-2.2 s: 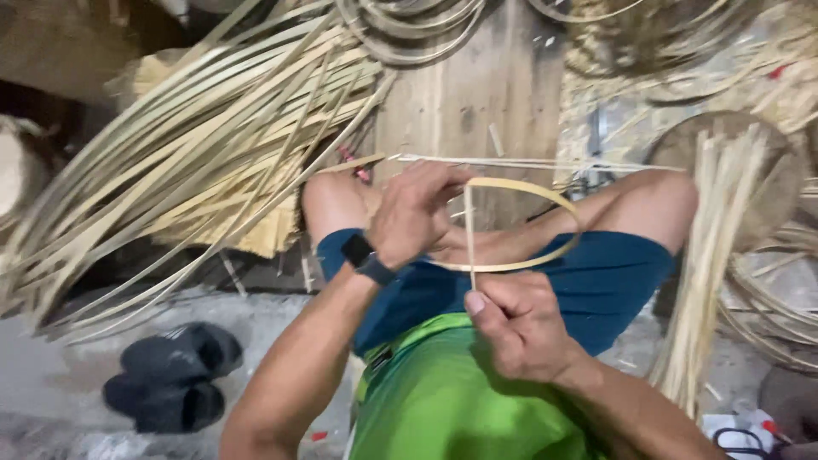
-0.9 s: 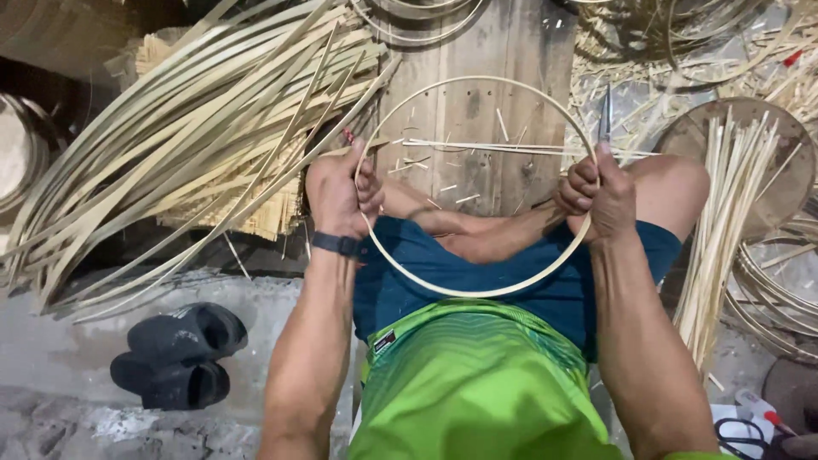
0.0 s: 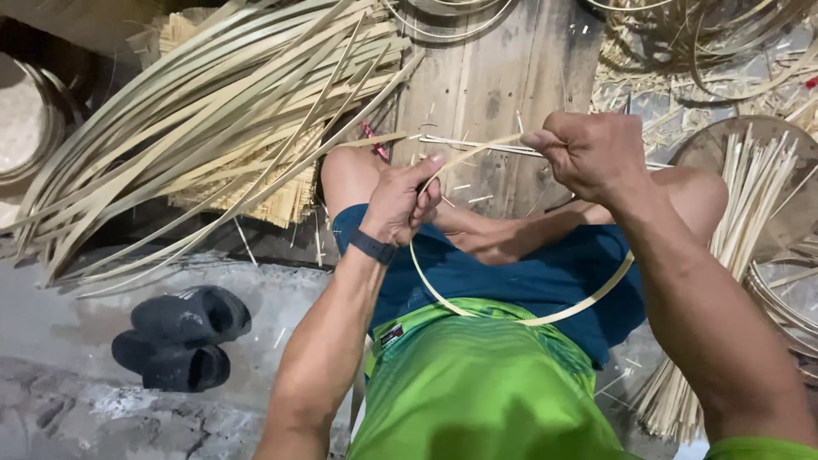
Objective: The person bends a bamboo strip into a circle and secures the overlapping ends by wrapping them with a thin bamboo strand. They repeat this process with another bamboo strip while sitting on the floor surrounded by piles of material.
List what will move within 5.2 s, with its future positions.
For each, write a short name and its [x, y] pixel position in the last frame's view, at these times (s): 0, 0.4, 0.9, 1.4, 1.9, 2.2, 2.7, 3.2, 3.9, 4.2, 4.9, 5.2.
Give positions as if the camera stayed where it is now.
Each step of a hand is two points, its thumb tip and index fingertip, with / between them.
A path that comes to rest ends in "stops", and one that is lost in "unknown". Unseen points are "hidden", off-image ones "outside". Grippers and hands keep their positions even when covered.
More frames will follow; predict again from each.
bamboo strip hoop: [521, 227] [524, 219] [531, 213] [525, 180] [497, 146] [498, 200] [499, 203] [463, 193] hidden hidden hidden hidden
long flat bamboo strip: hidden hidden hidden hidden hidden hidden hidden hidden hidden [246, 203] [545, 243] [512, 258]
left hand: [438, 155]/[432, 191] [465, 134]/[469, 162] [459, 123]/[452, 160] [414, 120]/[413, 148] [374, 106]/[380, 135] [393, 123]/[392, 149] [403, 133]/[399, 163] [341, 152]/[336, 152] [259, 192]/[256, 187] [275, 180]/[274, 175] [233, 248]/[231, 248] [210, 156]/[212, 152]
right hand: [524, 133]/[561, 149] [500, 139]/[550, 139] [551, 114]/[577, 146] [644, 95]/[619, 139] [633, 127]/[596, 136] [620, 109]/[590, 126] [592, 117]/[588, 154] [573, 122]/[559, 131] [542, 156]/[526, 170] [566, 131]/[532, 147] unknown

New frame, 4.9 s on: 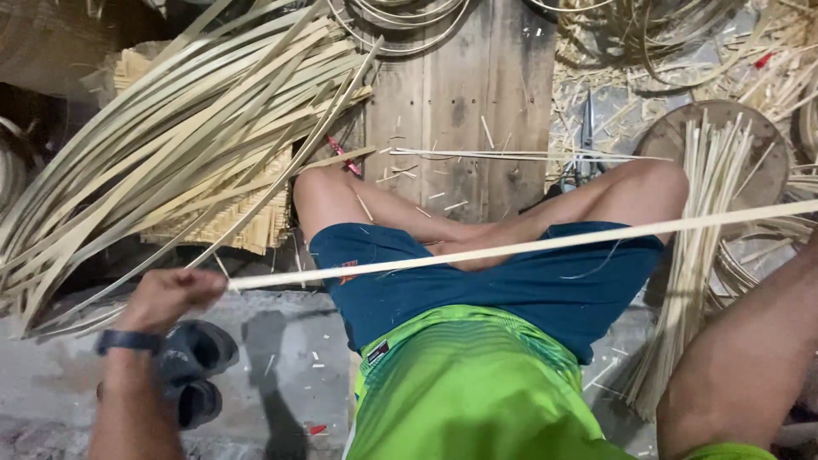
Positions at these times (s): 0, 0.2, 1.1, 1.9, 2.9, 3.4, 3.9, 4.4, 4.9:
long flat bamboo strip: [524, 248] [486, 269] [471, 248] [470, 246] [483, 141] [502, 177] [473, 151] [535, 202] [456, 121]
thin bamboo binding strand: hidden hidden hidden hidden [476, 198] [450, 173] [454, 197] [458, 204] [462, 209]
left hand: [213, 280]/[212, 279] [182, 192]/[183, 188] [479, 204]/[470, 227] [476, 232]/[476, 244] [433, 191]/[447, 198] [458, 212]/[470, 209] [437, 192]/[450, 192] [482, 247]/[497, 248] [446, 195]/[450, 194]

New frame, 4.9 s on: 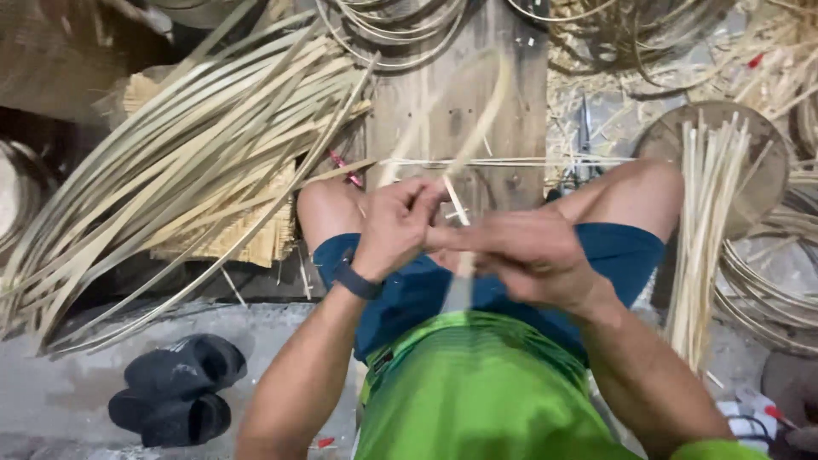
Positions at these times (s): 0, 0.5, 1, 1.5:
long flat bamboo strip: [450, 128] [483, 152] [546, 176] [439, 145]
thin bamboo binding strand: [459, 215] [434, 192] [436, 221] [439, 252]
left hand: [444, 201]/[448, 199] [460, 214]/[472, 210] [477, 221]/[493, 221] [450, 213]/[457, 192]
right hand: [460, 269]/[450, 253] [486, 204]/[469, 191] [516, 166]/[502, 176] [455, 221]/[455, 195]

